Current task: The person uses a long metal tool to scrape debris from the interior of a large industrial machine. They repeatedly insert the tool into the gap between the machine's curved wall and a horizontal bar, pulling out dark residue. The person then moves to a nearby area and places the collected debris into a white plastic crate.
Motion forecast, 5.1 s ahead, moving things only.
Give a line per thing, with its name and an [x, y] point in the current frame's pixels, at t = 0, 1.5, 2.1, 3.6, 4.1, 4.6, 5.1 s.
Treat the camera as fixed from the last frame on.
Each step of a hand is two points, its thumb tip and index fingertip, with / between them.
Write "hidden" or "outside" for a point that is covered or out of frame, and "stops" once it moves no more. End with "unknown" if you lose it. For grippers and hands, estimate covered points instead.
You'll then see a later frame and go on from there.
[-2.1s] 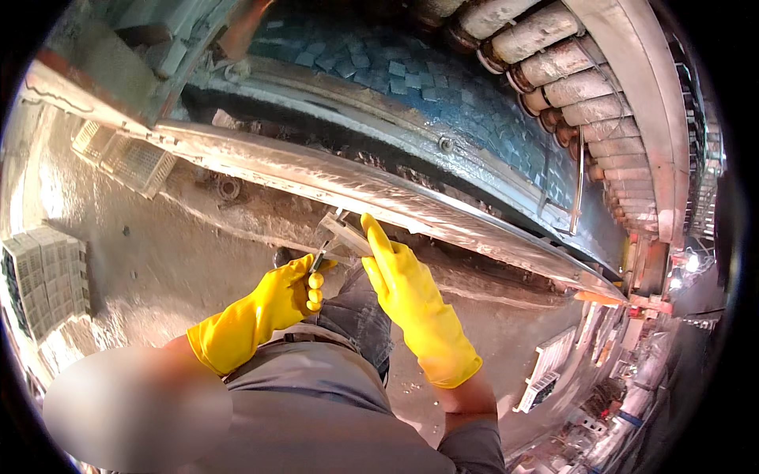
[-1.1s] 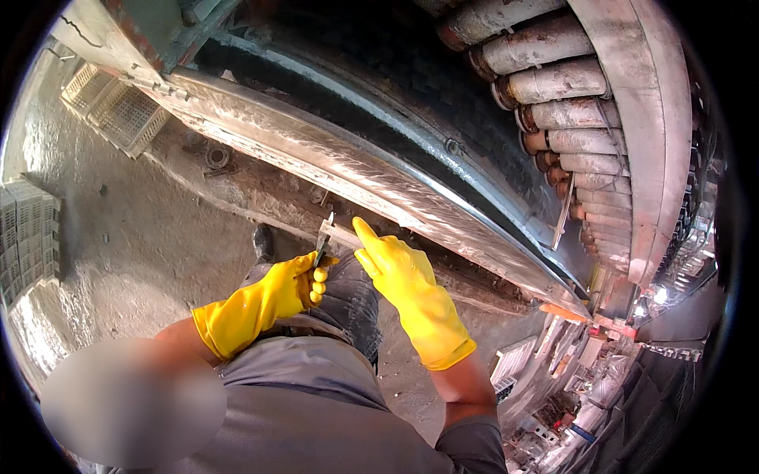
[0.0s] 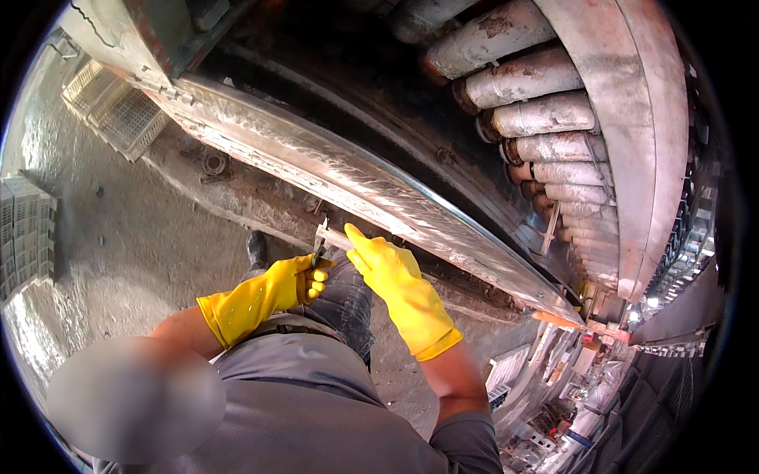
metal vernier caliper: [336, 239] [339, 229] [518, 225] [494, 259] [496, 258] [499, 248] [503, 251]
small blue-gray square tile: [318, 252] [317, 231] [415, 134] hidden hidden hidden hidden
left hand: [307, 254]/[331, 265] [319, 237]/[326, 239] [411, 145]/[426, 120] [398, 142]/[400, 136] [393, 180]/[410, 156] [387, 219]/[399, 199] [272, 159]/[278, 133]
right hand: [354, 254]/[352, 227] [355, 243]/[356, 217] [508, 237]/[524, 230] [486, 269]/[503, 261] [488, 267]/[504, 259] [490, 259]/[505, 253] [492, 256]/[509, 252]

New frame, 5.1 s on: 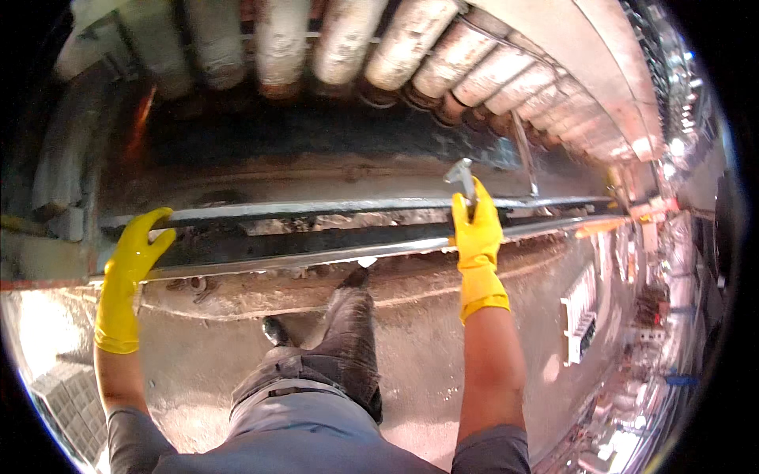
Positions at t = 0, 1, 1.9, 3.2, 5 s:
metal vernier caliper: [466, 182] [455, 170] [436, 156] [520, 193] [526, 195]
left hand: [167, 235]/[163, 211] [176, 204]/[176, 188] [210, 190]/[198, 178] [183, 228]/[172, 232] [197, 236]/[178, 238]
right hand: [457, 197]/[475, 180] [451, 182]/[466, 169] [436, 169]/[449, 151] [522, 207]/[527, 201] [524, 206]/[530, 199]

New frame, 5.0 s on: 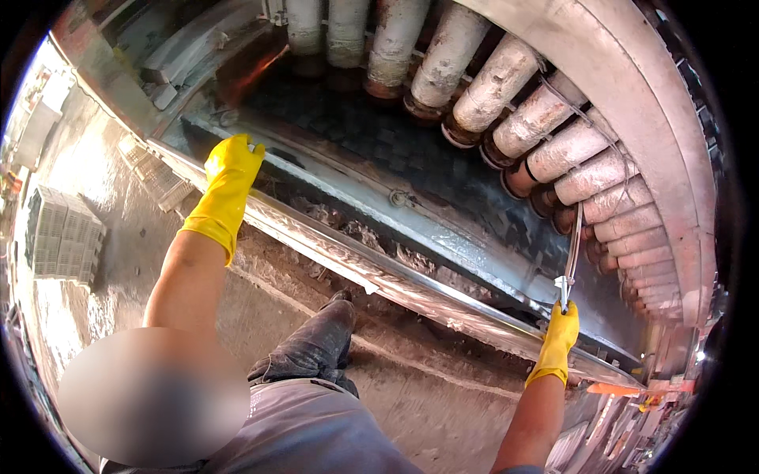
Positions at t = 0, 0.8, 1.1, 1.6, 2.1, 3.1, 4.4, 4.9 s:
metal vernier caliper: [563, 293] [564, 279] [568, 269] [571, 253] [569, 253] [563, 278] [553, 308] [550, 316]
left hand: [260, 147]/[246, 141] [266, 132]/[252, 130] [276, 119]/[262, 118] [290, 101]/[276, 101] [288, 105]/[272, 106] [257, 131]/[246, 130] [239, 163]/[227, 161] [237, 170]/[226, 169]
right hand: [557, 302]/[566, 299] [559, 289]/[564, 288] [564, 279]/[569, 279] [568, 262]/[573, 263] [566, 262]/[573, 264] [560, 287]/[569, 288] [547, 321]/[557, 319] [544, 330]/[554, 328]

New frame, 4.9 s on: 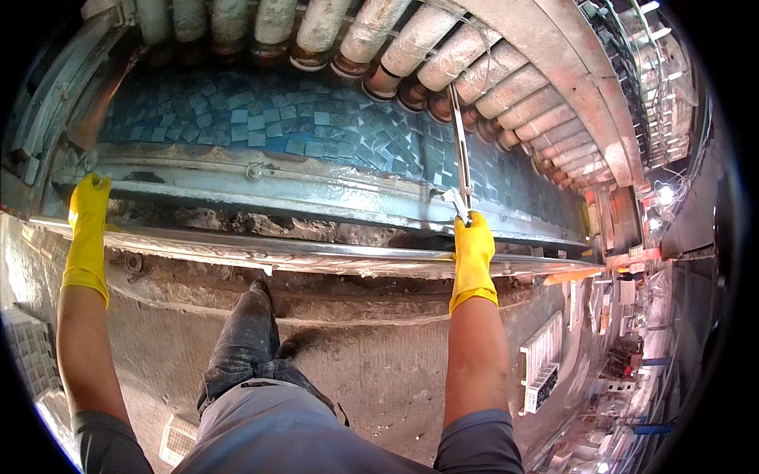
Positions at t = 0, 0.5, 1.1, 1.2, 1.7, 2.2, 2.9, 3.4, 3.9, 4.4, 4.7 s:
metal vernier caliper: [459, 205] [459, 184] [458, 172] [459, 171] [457, 157] [456, 148] [454, 140] [456, 152] [458, 161] [458, 169] [458, 177]
left hand: [105, 177]/[97, 182] [109, 155]/[101, 159] [112, 143]/[104, 145] [114, 141]/[105, 144] [118, 123]/[109, 127] [126, 106]/[116, 111] [133, 99]/[122, 105] [123, 115]/[114, 118] [117, 130]/[108, 134] [118, 137]/[110, 142] [113, 150]/[105, 152]
right hand: [458, 220]/[469, 216] [458, 198]/[469, 195] [457, 184]/[469, 182] [459, 183]/[470, 182] [456, 166]/[468, 167] [454, 158]/[465, 158] [453, 149]/[464, 149] [456, 160]/[467, 160] [457, 172]/[469, 170] [458, 181]/[469, 179] [458, 191]/[468, 189]

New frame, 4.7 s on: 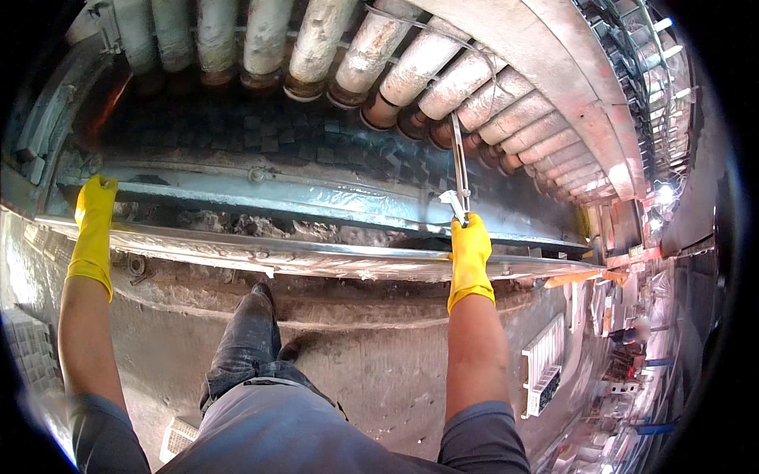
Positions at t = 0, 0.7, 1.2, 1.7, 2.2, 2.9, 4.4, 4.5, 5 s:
metal vernier caliper: [455, 206] [457, 226] [459, 228] [459, 210] [458, 197] [459, 182] [459, 181] [458, 185] [459, 194]
left hand: [111, 180]/[104, 181] [108, 199]/[99, 199] [109, 201]/[99, 200] [102, 184]/[96, 188] [103, 166]/[92, 170] [109, 147]/[97, 149] [106, 145]/[95, 150] [104, 150]/[92, 156] [101, 166]/[90, 167]
right hand: [454, 221]/[466, 218] [455, 240]/[465, 236] [455, 243]/[465, 239] [456, 225]/[466, 223] [456, 209]/[462, 209] [456, 193]/[464, 192] [456, 192]/[463, 190] [456, 195]/[463, 194] [456, 206]/[464, 204]

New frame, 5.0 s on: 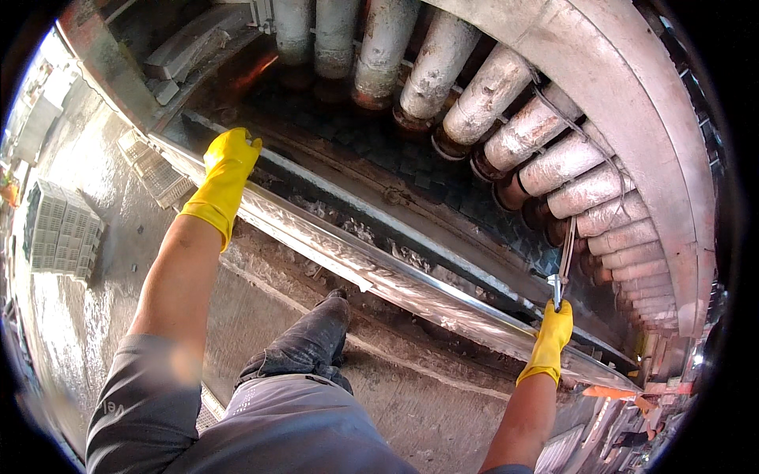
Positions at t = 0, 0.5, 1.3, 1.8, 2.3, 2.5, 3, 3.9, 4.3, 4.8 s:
metal vernier caliper: [557, 290] [551, 305] [543, 324] [542, 324] [548, 306] [551, 298] [554, 289] [561, 263] [561, 255] [558, 268]
left hand: [259, 143]/[244, 137] [249, 156]/[235, 149] [238, 178]/[224, 171] [236, 178]/[223, 173] [248, 158]/[236, 150] [253, 152]/[241, 145] [259, 142]/[247, 136] [278, 115]/[264, 113] [280, 111]/[267, 107] [270, 124]/[257, 118]
right hand: [551, 300]/[557, 300] [545, 314]/[548, 315] [535, 334]/[543, 332] [533, 335]/[542, 334] [542, 317]/[550, 316] [544, 310]/[553, 309] [548, 299]/[556, 300] [556, 273]/[564, 275] [557, 265]/[564, 268] [553, 277]/[561, 279]

